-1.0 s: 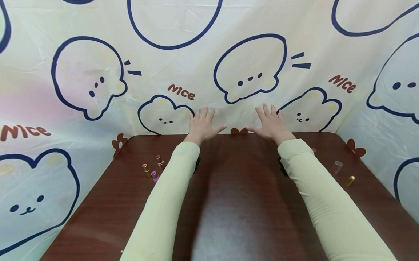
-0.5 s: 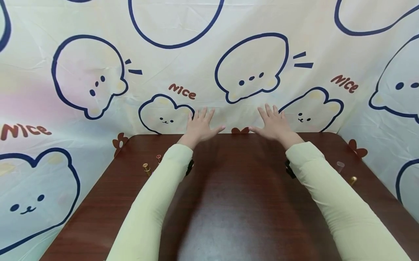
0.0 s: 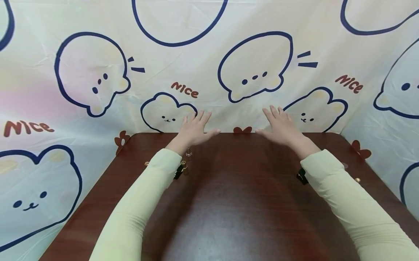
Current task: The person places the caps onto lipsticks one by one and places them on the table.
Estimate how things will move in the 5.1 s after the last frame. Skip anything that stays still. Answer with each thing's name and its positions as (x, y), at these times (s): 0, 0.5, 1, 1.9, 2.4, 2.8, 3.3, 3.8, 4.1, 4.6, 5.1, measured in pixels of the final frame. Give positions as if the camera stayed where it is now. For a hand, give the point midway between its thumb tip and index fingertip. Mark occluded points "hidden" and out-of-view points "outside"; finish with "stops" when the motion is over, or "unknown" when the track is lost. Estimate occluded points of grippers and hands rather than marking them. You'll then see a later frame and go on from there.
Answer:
left hand: (211, 121) (202, 128) (189, 137) (168, 152) (159, 163) (156, 173) (155, 179) stops

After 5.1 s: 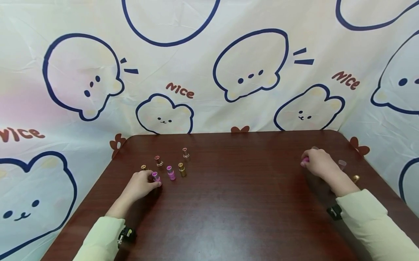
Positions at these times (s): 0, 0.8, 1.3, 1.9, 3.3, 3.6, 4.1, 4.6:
pink lipstick base: (156, 178) (165, 165) (185, 159) (205, 156) (227, 158) (231, 158) stops
pink lipstick cap: (305, 161) (294, 157) (288, 156) (280, 156) (255, 156) (252, 158) (248, 159) (245, 160)
left hand: (154, 182) (162, 170) (182, 164) (201, 162) (224, 160) (227, 160) (229, 161) (231, 162)
right hand: (297, 162) (285, 157) (281, 156) (272, 157) (248, 157) (244, 159) (240, 160) (237, 161)

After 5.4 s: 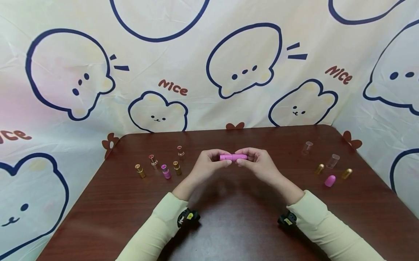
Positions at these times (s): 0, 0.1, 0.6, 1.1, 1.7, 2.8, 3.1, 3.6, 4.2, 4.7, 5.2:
pink lipstick base: (227, 157) (227, 157) (225, 158) (225, 158) (238, 147) (253, 140) (255, 140) (259, 143) (261, 147) stops
pink lipstick cap: (240, 157) (240, 157) (238, 157) (238, 157) (251, 146) (263, 138) (264, 136) (264, 137) (263, 141) stops
left hand: (227, 159) (227, 159) (226, 159) (220, 160) (196, 164) (156, 169) (156, 169) (161, 171) (164, 172) stops
right hand: (232, 158) (232, 158) (230, 158) (229, 157) (243, 146) (255, 138) (256, 137) (258, 137) (258, 144) stops

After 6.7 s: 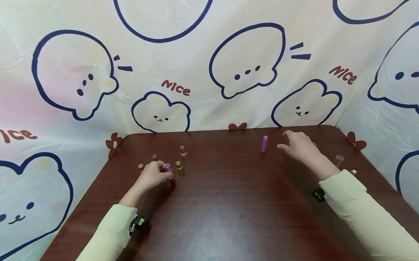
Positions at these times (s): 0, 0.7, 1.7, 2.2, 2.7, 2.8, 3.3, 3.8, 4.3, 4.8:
pink lipstick base: (168, 169) (168, 168) (171, 167) (175, 164) (180, 159) (181, 158) (188, 155) (196, 152) (201, 151) (208, 152)
pink lipstick cap: (336, 179) (336, 179) hidden hidden (330, 181) (329, 181) (319, 177) (301, 167) (287, 160) (277, 157)
left hand: (166, 174) (165, 174) (169, 172) (172, 168) (177, 164) (178, 163) (186, 159) (193, 156) (198, 154) (204, 154)
right hand: (276, 141) (302, 152) unknown

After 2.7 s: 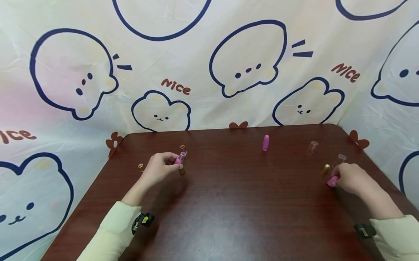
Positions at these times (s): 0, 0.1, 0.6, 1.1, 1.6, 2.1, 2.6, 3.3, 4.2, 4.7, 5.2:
pink lipstick base: (180, 159) (181, 158) (188, 155) (196, 152) (201, 151) (208, 152) (213, 152) (221, 154) (226, 155) stops
pink lipstick cap: (333, 181) (331, 181) (321, 177) (303, 167) (288, 160) (278, 157) (266, 155) (252, 153) (244, 155) (241, 157) (240, 158)
left hand: (177, 164) (179, 163) (186, 159) (193, 156) (198, 154) (205, 154) (211, 154) (219, 155) (224, 156) (226, 158) (227, 159)
right hand: (328, 182) (327, 182) (316, 179) (298, 167) (285, 161) (273, 157) (261, 154) (246, 154) (239, 155) (236, 157) (235, 158)

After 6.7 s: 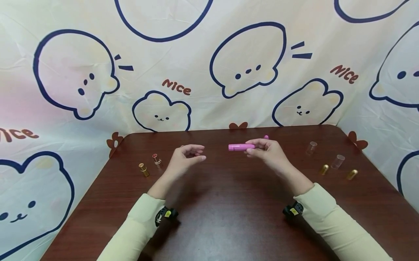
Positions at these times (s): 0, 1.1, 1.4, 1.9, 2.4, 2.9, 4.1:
pink lipstick base: (235, 147) (245, 140) (246, 140) (249, 145) stops
pink lipstick cap: (248, 146) (254, 136) (253, 135) (252, 137) stops
left hand: (200, 153) (173, 160) (174, 162) (174, 165) (177, 167) (177, 169) (180, 169)
right hand: (242, 147) (248, 136) (246, 137) (245, 140) (244, 141) (244, 141) (251, 139)

